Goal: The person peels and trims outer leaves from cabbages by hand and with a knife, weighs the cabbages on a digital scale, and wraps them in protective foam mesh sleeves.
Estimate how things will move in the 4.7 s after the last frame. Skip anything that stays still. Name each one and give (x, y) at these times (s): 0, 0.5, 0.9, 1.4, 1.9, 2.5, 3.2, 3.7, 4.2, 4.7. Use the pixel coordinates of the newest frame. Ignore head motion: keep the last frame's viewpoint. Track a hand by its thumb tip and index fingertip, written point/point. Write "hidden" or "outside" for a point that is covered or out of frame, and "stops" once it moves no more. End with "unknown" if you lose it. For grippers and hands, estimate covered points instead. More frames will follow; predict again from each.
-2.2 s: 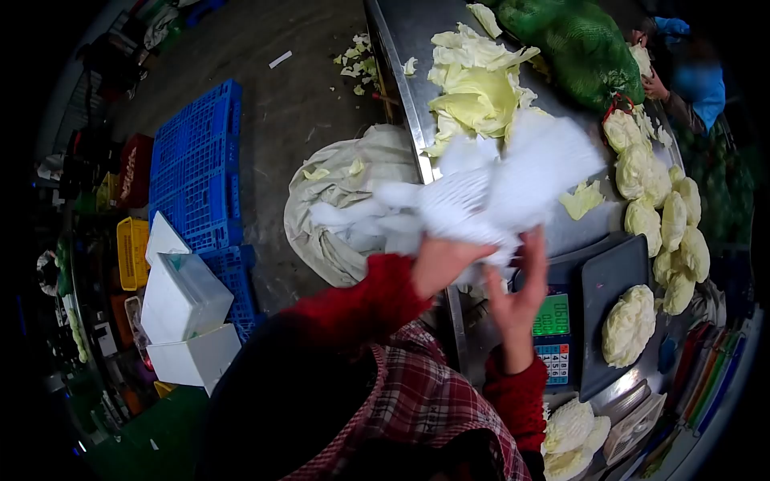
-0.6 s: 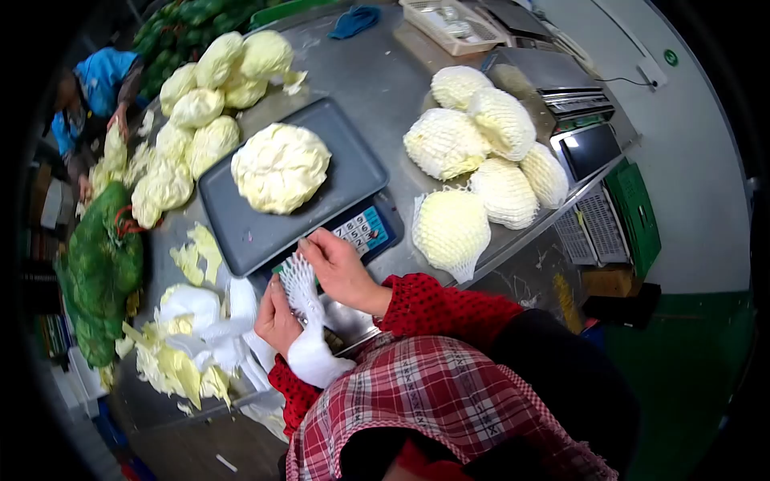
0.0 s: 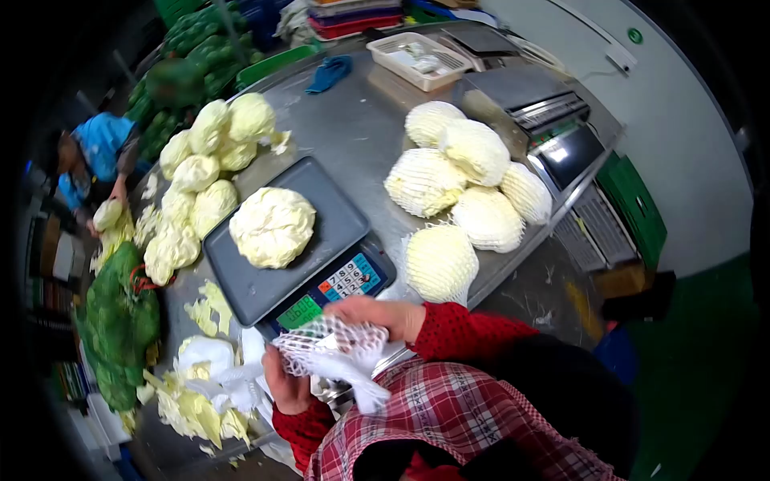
peeled cabbage: (273, 227) (273, 227) (273, 227) (273, 258) (270, 253) (256, 225) (239, 252) (235, 244) (251, 249) (244, 255)
white foam mesh sleeve: (333, 354) (271, 272) (285, 209) (251, 256) (254, 260) (242, 235) (215, 273) (209, 268) (233, 262) (214, 266)
left hand: (266, 345)/(294, 330) (256, 281)/(254, 274) (259, 192)/(250, 193) (209, 256)/(216, 258) (237, 268)/(246, 268) (227, 247)/(225, 246) (241, 293)/(226, 285) (229, 280)/(229, 273) (233, 263)/(224, 262) (200, 261)/(205, 257)
right hand: (340, 314)/(322, 324) (293, 229)/(295, 229) (317, 202)/(321, 209) (301, 192)/(301, 206) (294, 200)/(295, 215) (284, 209)/(282, 184) (239, 246)/(251, 247) (236, 218)/(248, 221) (255, 222)/(254, 198) (244, 247)/(240, 200)

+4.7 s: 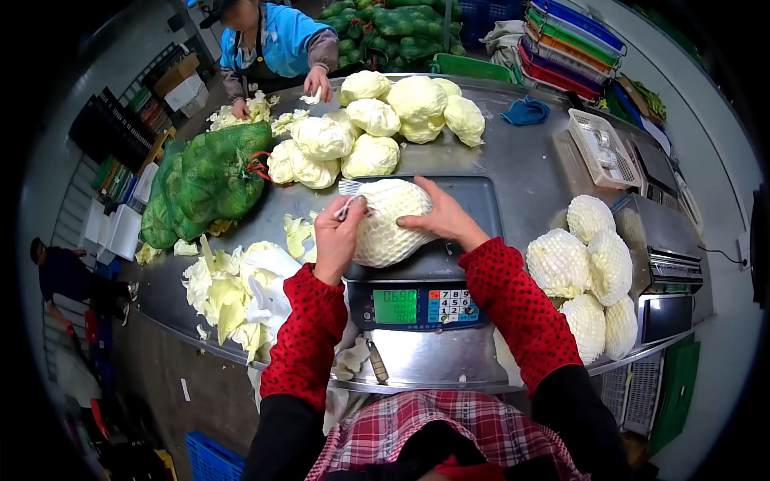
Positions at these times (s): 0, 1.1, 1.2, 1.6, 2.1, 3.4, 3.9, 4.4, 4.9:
peeled cabbage: (390, 221) (407, 180) (430, 172) (438, 213) (402, 232) (420, 235) (420, 235) (420, 235) (436, 247)
white foam mesh sleeve: (385, 221) (304, 317) (235, 336) (144, 349) (176, 356) hidden hidden hidden hidden
white foam mesh sleeve: hidden hidden hidden hidden hidden (456, 350) (453, 351) (414, 196) (436, 236)
left hand: (360, 202)/(365, 201) (340, 321)/(335, 308) (268, 314)/(262, 300) (162, 331)/(149, 348) (257, 286)/(250, 273) (427, 372)/(428, 374) (424, 369)/(435, 348) (378, 189)/(365, 203) (378, 212)/(389, 217)
right hand: (402, 218)/(420, 175) (397, 195)/(406, 171) (451, 159)/(438, 156) (457, 199)/(458, 197) (392, 265)/(389, 244) (506, 270)/(463, 281) (519, 309)/(490, 299) (447, 179)/(454, 176) (482, 200)/(471, 203)

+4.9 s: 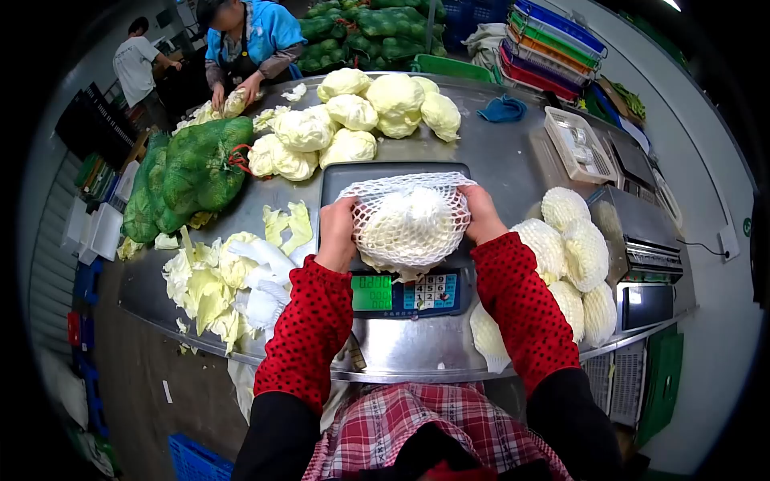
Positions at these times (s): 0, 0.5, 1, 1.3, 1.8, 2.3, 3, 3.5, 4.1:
peeled cabbage: (409, 231) (401, 206) (391, 185) (385, 182) (405, 189) (528, 180) (519, 193) stops
peeled cabbage: (440, 115) (440, 115) (440, 115) (440, 115) (440, 115) (440, 115) (437, 105) (420, 154) (404, 190)
white foam mesh sleeve: (409, 219) (401, 207) (391, 187) (386, 182) (402, 191) (528, 181) (519, 193) stops
cabbage leaf scrap: hidden hidden hidden hidden hidden hidden hidden (440, 116) (439, 136)
left hand: (353, 196)/(363, 200) (353, 189)/(362, 189) (352, 196)/(354, 184) (350, 204)/(360, 203) (391, 200)/(383, 191) (482, 224)/(477, 203) (393, 197)/(389, 186) (398, 169)/(378, 154) (267, 310)/(264, 306)
right hand: (454, 186)/(444, 189) (448, 185)/(437, 180) (432, 189)/(424, 179) (422, 198)/(417, 202) (439, 193)/(447, 178) (547, 167)/(554, 168) (433, 123)/(446, 98) (450, 136)/(435, 140) (452, 145)/(455, 140)

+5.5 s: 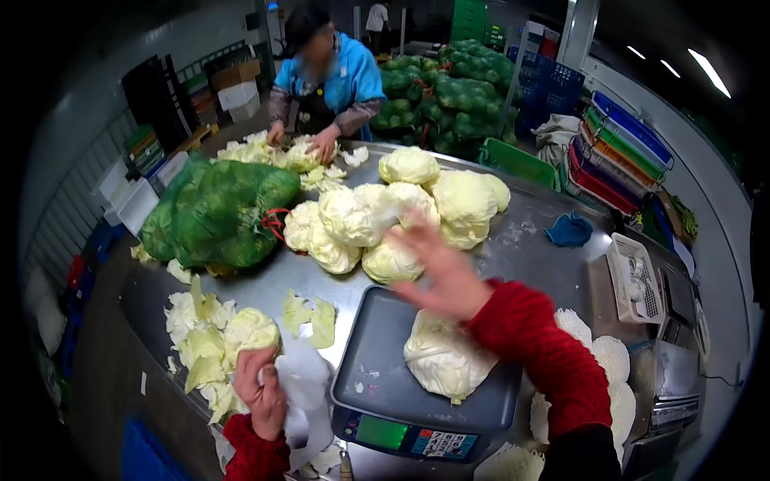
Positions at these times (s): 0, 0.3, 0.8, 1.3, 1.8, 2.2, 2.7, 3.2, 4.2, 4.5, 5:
peeled cabbage: (450, 352) (450, 352) (450, 352) (450, 352) (450, 352) (450, 352) (450, 352) (464, 376) (460, 353) (456, 356) (469, 369)
white foam mesh sleeve: (301, 379) (303, 435) (381, 459) outside outside (425, 398) (460, 333) (463, 375) (460, 352) (456, 356) (469, 369)
left hand: (272, 361)/(273, 352) (234, 393)/(254, 358) (367, 445)/(365, 439) (361, 417)/(368, 421) (352, 442)/(387, 445) (387, 375)/(389, 362) (414, 305)/(412, 318) (422, 341)/(428, 339) (413, 365)/(418, 355) (418, 354)/(410, 342) (416, 384)/(408, 354)
right hand: (399, 281)/(390, 229) (282, 421)/(260, 366) (396, 423)/(397, 430) (407, 479)/(383, 443) outside/(404, 474) (470, 392)/(470, 371) (500, 316)/(501, 316) (518, 358)/(507, 350) (483, 392)/(474, 393) (500, 379)/(490, 379) (530, 375)/(518, 374)

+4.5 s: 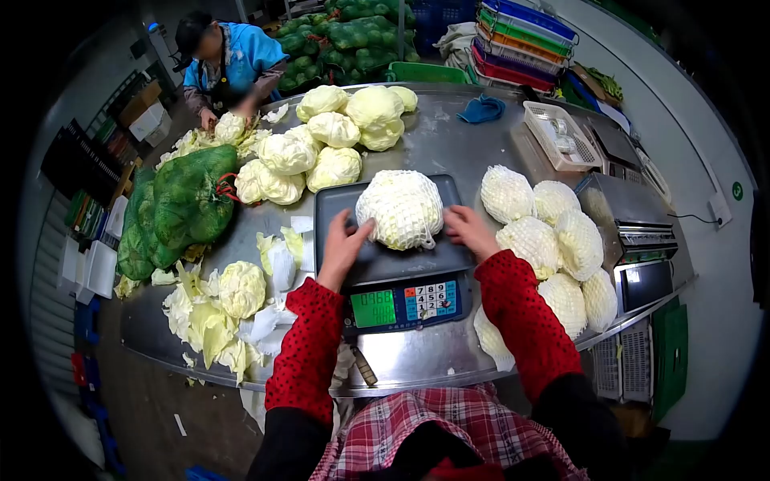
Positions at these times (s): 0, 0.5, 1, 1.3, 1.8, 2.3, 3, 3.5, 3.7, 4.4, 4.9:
peeled cabbage: (399, 209) (414, 214) (520, 184) (543, 195) stops
large peeled cabbage: (374, 108) (374, 108) (374, 108) (374, 108) (371, 108) (383, 121) (366, 232) stops
white foam mesh sleeve: (399, 209) (414, 214) (520, 184) (543, 195) stops
white foam mesh sleeve: hidden hidden hidden hidden hidden hidden (284, 262) (387, 307) (407, 317) (406, 336) (412, 346)
left hand: (369, 218)/(362, 217) (373, 235)/(362, 223) (500, 213)/(492, 191) (404, 198)/(394, 191) (312, 265)/(311, 260) (305, 266)/(300, 262) (268, 233)/(264, 229) (360, 264)/(360, 257) (391, 293)/(393, 292) (378, 301)/(380, 297) (348, 325)/(371, 310)
right hand: (442, 213)/(438, 222) (465, 202)/(462, 214) (550, 170)/(540, 169) (546, 162)/(555, 148) (377, 99)/(396, 104) (408, 101)/(404, 103) (377, 203)/(378, 168) (390, 273)/(388, 269) (406, 281)/(408, 273) (427, 316)/(409, 309) (427, 347)/(412, 336)

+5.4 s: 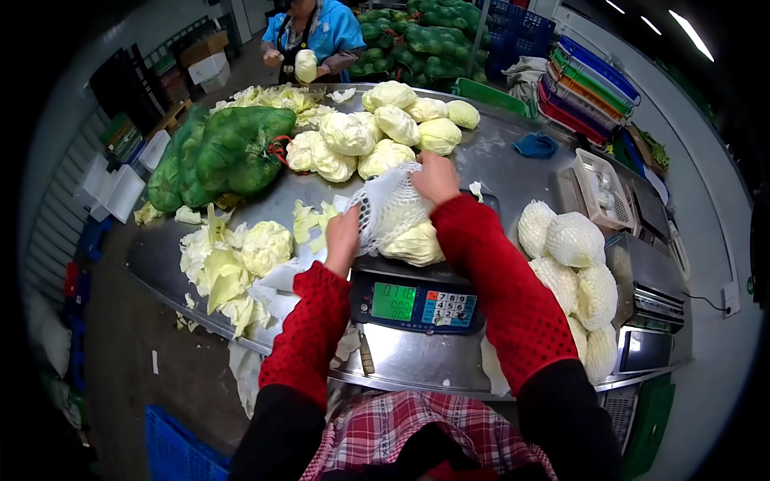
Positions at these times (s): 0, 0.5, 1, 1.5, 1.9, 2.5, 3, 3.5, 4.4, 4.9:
large peeled cabbage: (407, 228) (441, 223) (445, 236) (433, 205) (428, 215) (432, 221) (455, 214) (609, 176) (541, 165) (541, 165)
peeled cabbage: (396, 125) (396, 125) (396, 125) (396, 125) (396, 125) (396, 125) (396, 125) (396, 125) (408, 125) (421, 181)
white foam mesh sleeve: (389, 207) (442, 214) (444, 237) (431, 201) (425, 210) (431, 221) (454, 214) (609, 177) (541, 165) (541, 165)
left hand: (357, 206)/(361, 218) (401, 191)/(409, 194) (399, 215)/(402, 221) (390, 219)/(398, 212) (408, 238)/(392, 228) (395, 217)/(396, 215) (448, 251)/(415, 205) (466, 253)/(462, 231) (320, 250)/(310, 241) (332, 213)/(333, 203)
right hand: (413, 174)/(424, 168) (488, 193)/(480, 192) (485, 215)/(477, 218) (474, 226)/(473, 220) (464, 216)/(471, 211) (472, 198)/(469, 206) (486, 225)/(493, 203) (610, 192)/(622, 174) (402, 121)/(416, 109) (445, 190)/(440, 166)

